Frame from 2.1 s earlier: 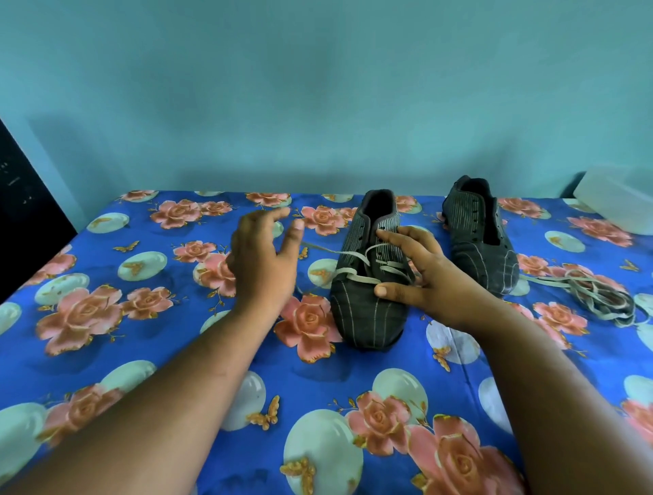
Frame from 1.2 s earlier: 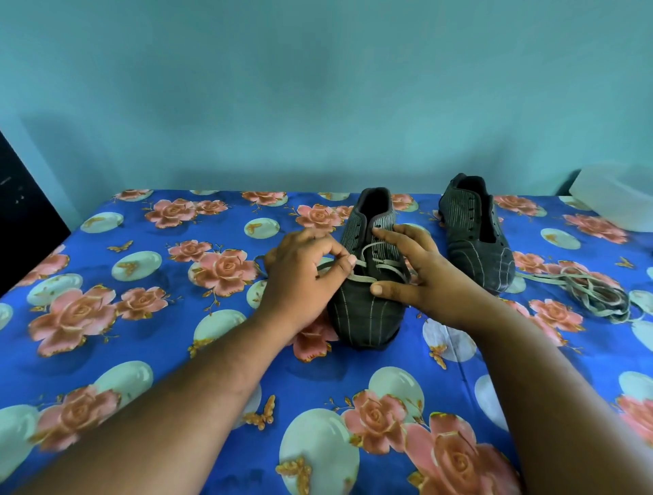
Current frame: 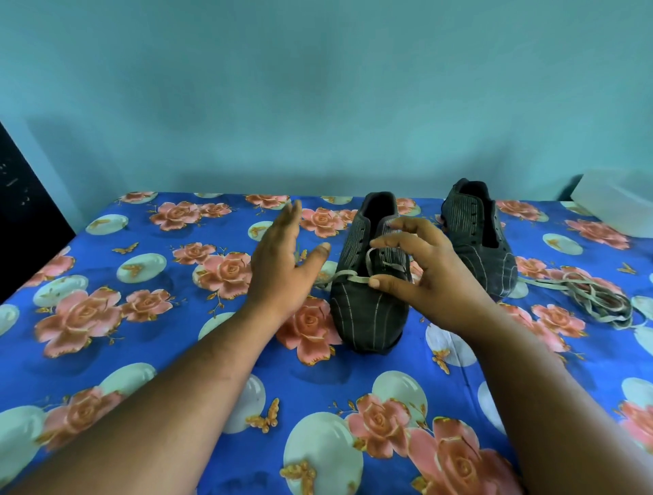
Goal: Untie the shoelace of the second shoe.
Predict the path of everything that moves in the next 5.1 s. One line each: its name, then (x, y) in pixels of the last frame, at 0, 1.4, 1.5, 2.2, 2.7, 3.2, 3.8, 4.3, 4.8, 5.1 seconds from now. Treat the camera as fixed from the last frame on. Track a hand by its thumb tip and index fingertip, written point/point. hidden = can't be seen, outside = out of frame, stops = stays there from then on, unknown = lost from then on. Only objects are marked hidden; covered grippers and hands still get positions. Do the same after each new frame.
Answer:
grey shoelace: (367, 269) (353, 269) (354, 269) (378, 249) (378, 253) (365, 268) (386, 251) (377, 262) (404, 281) (414, 283)
left hand: (326, 245)/(300, 205) (375, 296)/(363, 242) (374, 296)/(363, 242) (374, 296)/(363, 242) (374, 297)/(363, 243) (374, 296)/(363, 242) (374, 297)/(363, 242) (373, 297)/(363, 242) (375, 297)/(381, 245) (373, 295)/(382, 257)
right hand: (371, 280)/(371, 245) (360, 276)/(358, 273) (361, 275)/(360, 273) (416, 226)/(423, 216) (394, 226)/(392, 229) (357, 275)/(356, 258) (415, 223)/(422, 214) (380, 242)/(379, 244) (391, 271)/(401, 268) (398, 261)/(405, 262)

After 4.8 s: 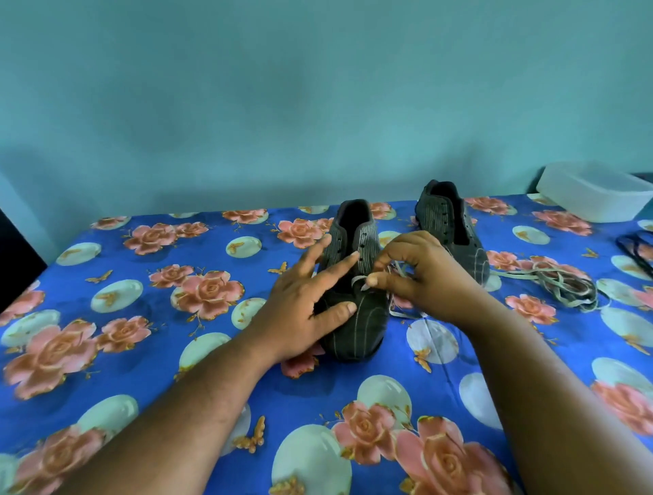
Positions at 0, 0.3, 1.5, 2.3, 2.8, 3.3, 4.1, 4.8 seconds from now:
dark striped shoe: (355, 284) (355, 283) (353, 283) (354, 284) (354, 284) (338, 271) (325, 247) (324, 248)
grey shoelace: (380, 286) (389, 287) (402, 263) (403, 269) (399, 302) (394, 320) (402, 267) (479, 370)
left hand: (353, 304)/(355, 253) (351, 303)/(357, 264) (351, 302)/(356, 266) (351, 301)/(356, 265) (364, 315)/(358, 263) (372, 350)/(373, 277) (360, 310)/(347, 261) (473, 398)/(448, 321)
right hand: (366, 277)/(377, 273) (372, 267)/(379, 267) (461, 202)/(467, 210) (435, 214)/(442, 226) (367, 268)/(378, 274) (364, 270)/(351, 255) (369, 290)/(374, 279) (526, 393)/(515, 350)

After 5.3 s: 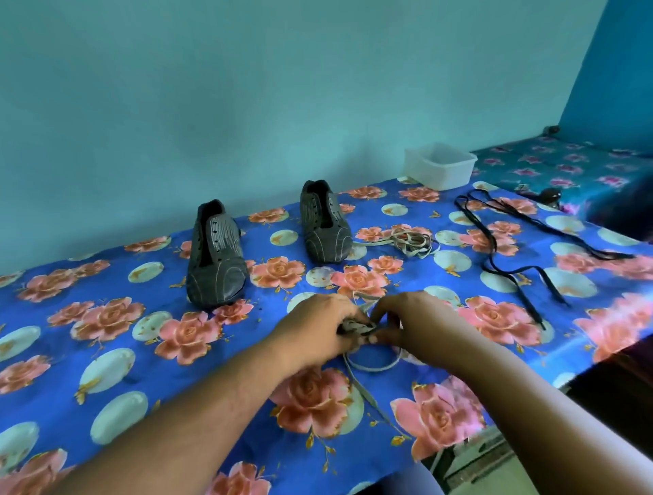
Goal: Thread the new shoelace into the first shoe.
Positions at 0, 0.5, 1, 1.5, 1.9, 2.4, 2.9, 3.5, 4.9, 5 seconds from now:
grey shoelace: (364, 333) (397, 218) (396, 238) stops
black shoelace: (492, 257) (492, 257) (492, 255) (485, 265) (470, 279) (413, 281) (363, 288) (349, 297) (343, 302) (343, 302)
left hand: (360, 340)/(369, 323) (391, 222)/(395, 209) (427, 291)/(424, 262) (404, 330)/(405, 320) (354, 346)/(352, 333) (259, 309)/(262, 321) (184, 302)/(183, 307) (120, 281)/(124, 289) (182, 305)/(189, 302) (183, 303)/(190, 305)
right hand: (370, 334)/(372, 320) (414, 217)/(410, 208) (496, 287)/(519, 278) (444, 323)/(454, 326) (397, 346)/(387, 331) (273, 311)/(276, 311) (187, 301)/(200, 307) (204, 307)/(219, 317) (197, 309)/(202, 316) (195, 310)/(204, 316)

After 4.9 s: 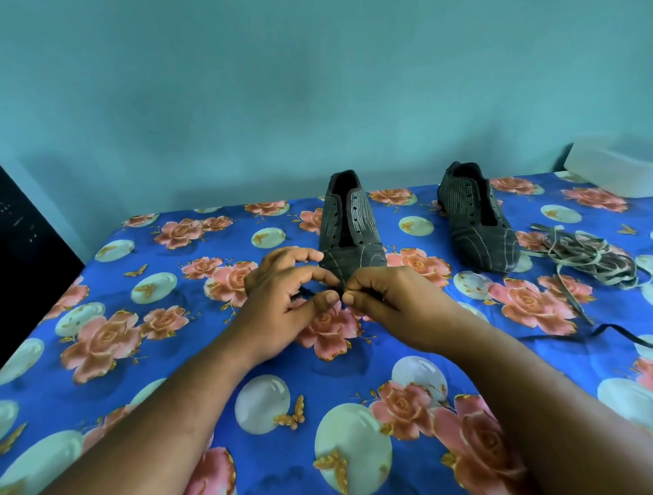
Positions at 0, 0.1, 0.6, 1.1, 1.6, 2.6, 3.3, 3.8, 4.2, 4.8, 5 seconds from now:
dark striped shoe: (350, 232) (350, 232) (350, 232) (350, 232) (350, 232) (350, 232) (350, 232) (350, 232) (350, 239) (352, 276) (356, 278)
black shoelace: (556, 338) (555, 338) (314, 284) (326, 282) (344, 290) (326, 281) (313, 275) (312, 278) (288, 275) (290, 287) (286, 277)
left hand: (337, 291)/(335, 286) (338, 290)/(337, 291) (274, 262)/(268, 264) (304, 271)/(300, 276) (341, 287)/(340, 286) (307, 268)/(303, 275) (300, 264)/(294, 270) (322, 273)/(309, 247) (358, 276)/(326, 249) (370, 349)/(343, 303) (375, 322)/(344, 272)
right hand: (347, 298)/(356, 309) (345, 299)/(354, 308) (348, 295)/(367, 309) (346, 294)/(362, 308) (348, 292)/(360, 304) (347, 290)/(363, 303) (346, 288)/(363, 303) (400, 226)/(395, 237) (390, 244)/(395, 259) (400, 276)/(414, 292) (401, 235)/(413, 254)

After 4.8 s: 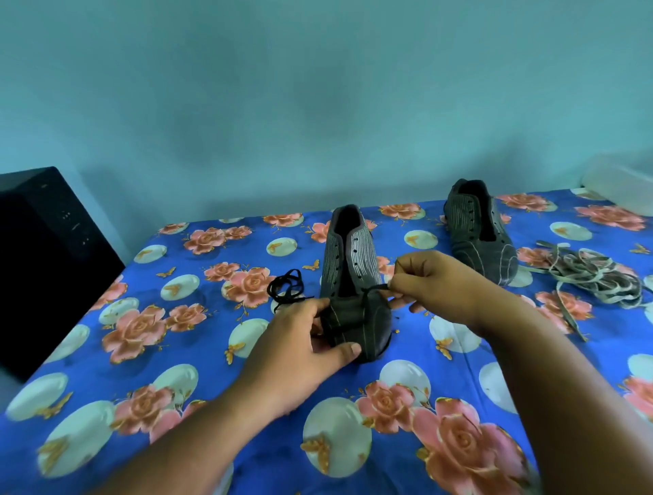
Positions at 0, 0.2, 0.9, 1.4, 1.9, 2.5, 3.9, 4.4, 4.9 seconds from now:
black shoelace: (291, 290) (288, 281) (360, 294) (362, 305) (402, 331) (398, 344) (397, 347) (392, 344) (338, 275)
left hand: (358, 349)/(339, 307) (361, 324)/(340, 279) (360, 296)/(349, 291) (354, 297)/(351, 294) (372, 344)/(356, 283) (355, 295)/(357, 289) (354, 292)/(361, 293) (359, 292)/(360, 294) (318, 260)/(325, 267)
right hand: (390, 285)/(400, 299) (391, 247)/(402, 265) (382, 254)/(387, 258) (403, 251)/(387, 239) (384, 268)/(381, 270) (376, 293)/(389, 289) (369, 291)/(377, 293) (365, 300)/(374, 295) (358, 293)/(350, 278)

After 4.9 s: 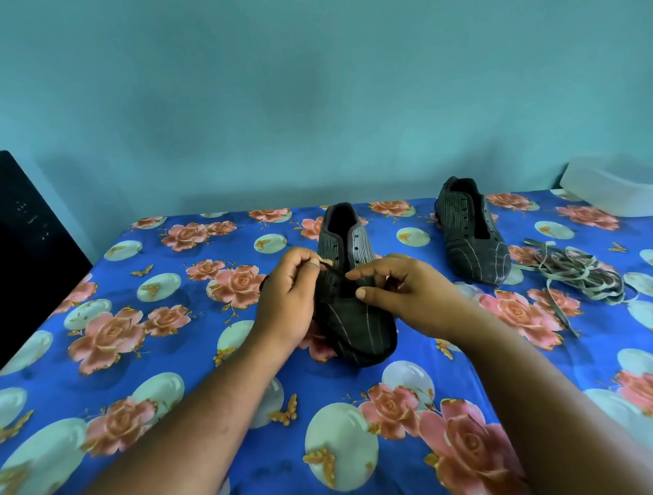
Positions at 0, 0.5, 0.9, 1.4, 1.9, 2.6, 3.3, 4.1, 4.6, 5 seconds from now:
black shoelace: (337, 274) (349, 292) (390, 256) (371, 281) (394, 256) (297, 300) (321, 284) (267, 314) (279, 324) (318, 315)
left hand: (317, 257)/(323, 265) (347, 280)/(344, 279) (361, 300)/(351, 276) (359, 299)/(351, 275) (359, 300)/(351, 277) (279, 286)/(269, 271) (318, 252)/(331, 255) (262, 254)/(273, 244) (310, 256)/(313, 260) (313, 257)/(307, 240)
right hand: (358, 292)/(349, 276) (347, 295)/(349, 291) (435, 213)/(436, 231) (385, 248)/(402, 215) (442, 222)/(441, 229) (369, 269)/(369, 259) (338, 285)/(329, 261) (309, 344)/(306, 328) (340, 277)/(349, 287) (350, 272)/(345, 273)

